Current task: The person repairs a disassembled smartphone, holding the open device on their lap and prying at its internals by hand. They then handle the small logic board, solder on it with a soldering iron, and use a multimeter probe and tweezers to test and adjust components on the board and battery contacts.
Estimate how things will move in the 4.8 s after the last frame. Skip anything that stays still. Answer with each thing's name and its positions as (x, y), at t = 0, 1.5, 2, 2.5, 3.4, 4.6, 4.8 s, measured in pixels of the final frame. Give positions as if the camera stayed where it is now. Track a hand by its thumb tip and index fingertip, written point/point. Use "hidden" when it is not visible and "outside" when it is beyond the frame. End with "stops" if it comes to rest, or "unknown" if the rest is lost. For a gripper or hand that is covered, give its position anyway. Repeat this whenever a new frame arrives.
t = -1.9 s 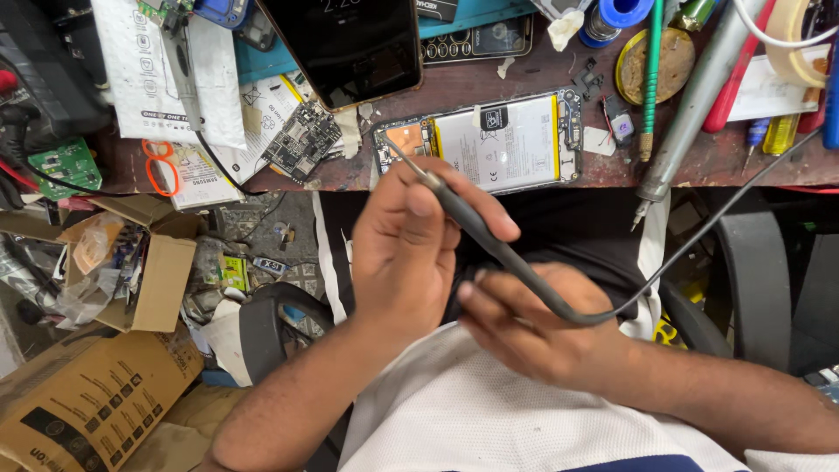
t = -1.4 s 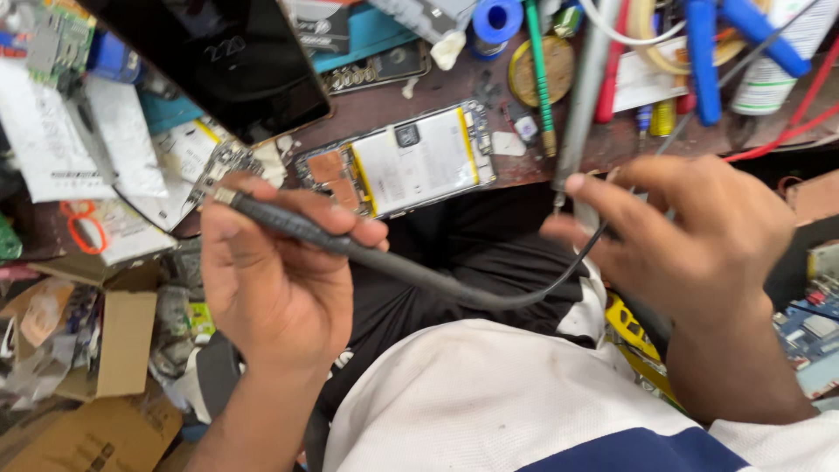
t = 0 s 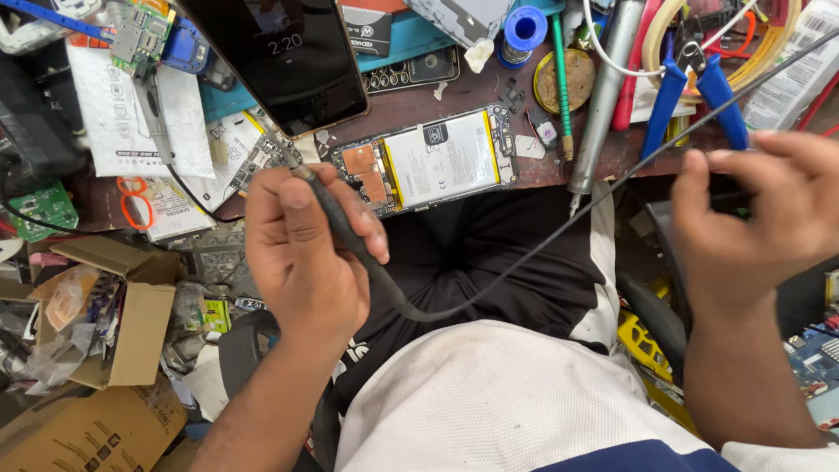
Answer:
black-handled soldering iron: (337, 219) (349, 241) (327, 257) (319, 238) (454, 158) (454, 152) (453, 150)
angled metal tweezers: hidden hidden hidden hidden (633, 176) (580, 189) (580, 190)
left hand: (291, 192)/(325, 193) (342, 239)/(358, 238) (326, 264)/(345, 264) (317, 248)/(340, 239) (462, 163)/(459, 142) (459, 156)/(457, 142) (459, 152)/(458, 138)

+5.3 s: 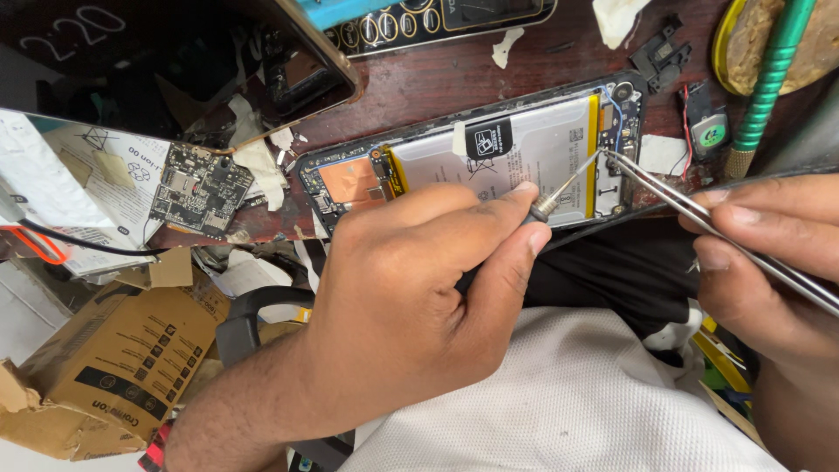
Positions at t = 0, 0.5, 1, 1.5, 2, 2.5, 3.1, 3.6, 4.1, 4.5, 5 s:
black-handled soldering iron: (524, 223) (497, 249) (523, 235) (514, 367) outside outside (483, 463) (556, 317) (561, 309) (559, 298) (564, 293)
angled metal tweezers: (734, 241) (751, 227) (757, 230) outside outside outside outside outside outside outside outside
left hand: (538, 237)/(536, 197) (536, 235)/(525, 201) (514, 258)/(524, 193) (481, 387)/(574, 402) outside (552, 467)/outside (561, 421)/(503, 414) (663, 263)/(616, 226) (659, 256)/(608, 220) (652, 253)/(605, 218) (654, 247)/(601, 218)
right hand: (711, 249)/(739, 217) (743, 246)/(765, 220) (742, 239)/(769, 204) (829, 259)/outside outside outside outside outside outside outside outside

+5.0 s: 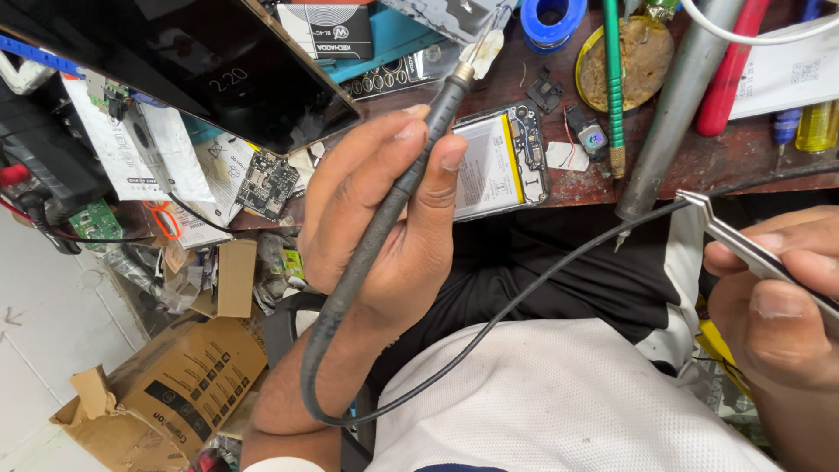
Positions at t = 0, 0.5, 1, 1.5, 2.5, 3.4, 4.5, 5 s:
black-handled soldering iron: (413, 174) (416, 216) (478, 234) (482, 218) (475, 213) (463, 213) (464, 214) (470, 217)
angled metal tweezers: (773, 266) (778, 268) (746, 277) (737, 270) (714, 265) (729, 215) (695, 177) (642, 140)
left hand: (458, 156)/(418, 133) (467, 199)/(428, 170) (482, 245)/(482, 236) (482, 233)/(484, 223) (476, 225)/(476, 217) (466, 222)/(462, 214) (467, 222)/(464, 216) (477, 229)/(469, 221)
right hand: (776, 297)/(803, 255) (788, 293)/(806, 253) (736, 278)/(729, 258) (734, 260)/(736, 248) (721, 272)/(705, 272) (750, 226)/(728, 224) (734, 210)/(703, 212) (666, 140)/(647, 158)

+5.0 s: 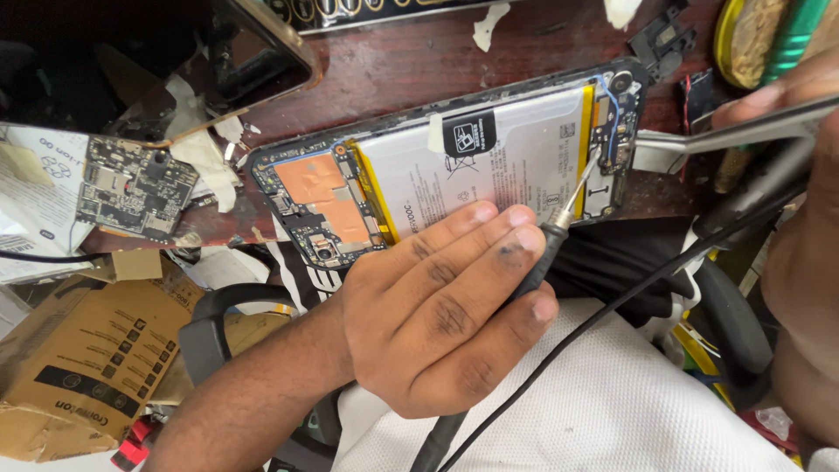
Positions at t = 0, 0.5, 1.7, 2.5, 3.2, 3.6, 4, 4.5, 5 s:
black-handled soldering iron: (532, 275) (529, 272) (543, 296) (542, 292) (546, 285) (545, 281) stops
angled metal tweezers: (760, 127) (740, 102) (730, 60) (683, 60) (669, 55) (666, 52) (674, 56) (673, 54) (679, 61)
left hand: (542, 292)/(538, 290) (535, 280)/(529, 284) (545, 315)/(554, 300) (553, 312)/(560, 297) (548, 304)/(561, 291) (550, 301)/(566, 292) (537, 298)/(563, 293) (536, 296)/(563, 293) (537, 290)/(561, 289)
right hand: (821, 138)/(749, 149) (773, 117)/(730, 90) (707, 114)/(691, 42) (681, 82)/(647, 57) (668, 92)/(632, 56) (677, 75)/(630, 46) (676, 77)/(661, 37) (678, 89)/(672, 55) (684, 94)/(676, 67)

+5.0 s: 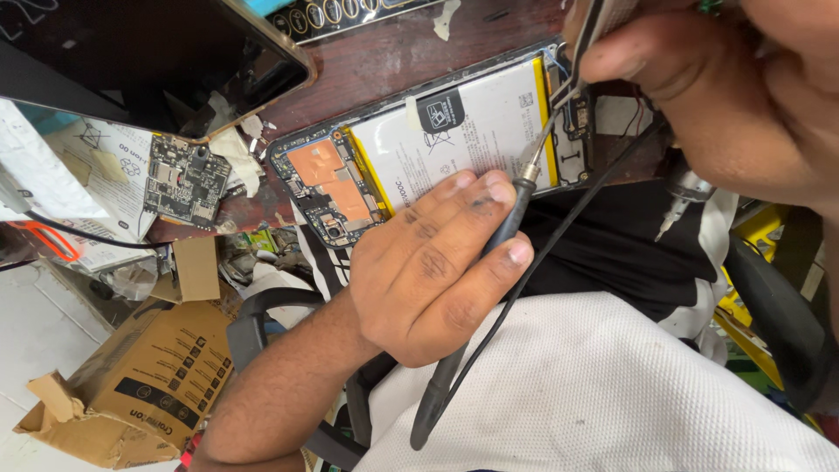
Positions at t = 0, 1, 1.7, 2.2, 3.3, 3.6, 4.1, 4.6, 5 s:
angled metal tweezers: (599, 24) (760, 129) (734, 132) (728, 130) stops
right hand: (610, 51)/(597, 29) (761, 141)/(753, 115) (696, 142)/(717, 97) (693, 139)/(712, 94) (689, 140)/(712, 100) (691, 141)/(711, 101) (691, 141)/(710, 102) (685, 141)/(708, 106) (688, 137)/(708, 97)

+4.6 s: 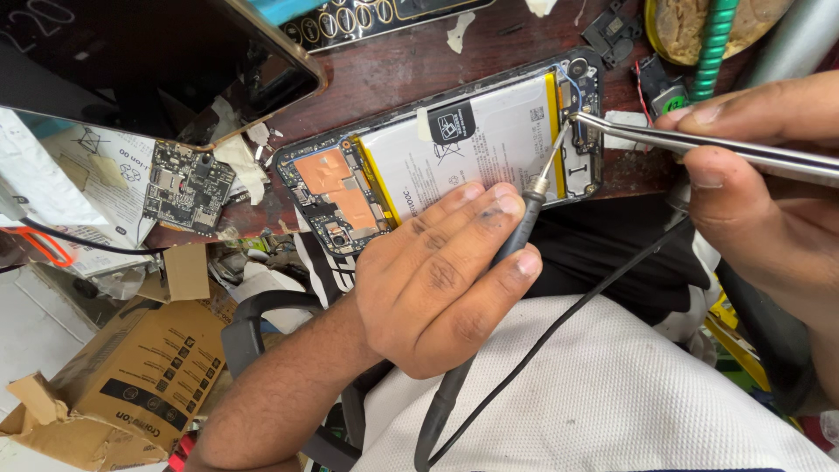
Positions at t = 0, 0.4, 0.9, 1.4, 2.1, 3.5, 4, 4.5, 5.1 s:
angled metal tweezers: (728, 148) (731, 149) (731, 147) (736, 146) (731, 149) (729, 150) (732, 146) (733, 146) (748, 133)
right hand: (692, 158)/(715, 124) (695, 153)/(715, 115) (698, 153)/(715, 124) (711, 153)/(725, 126) (696, 152)/(716, 121) (694, 153)/(715, 127) (704, 152)/(720, 126) (705, 156)/(725, 126) (750, 158)/(747, 128)

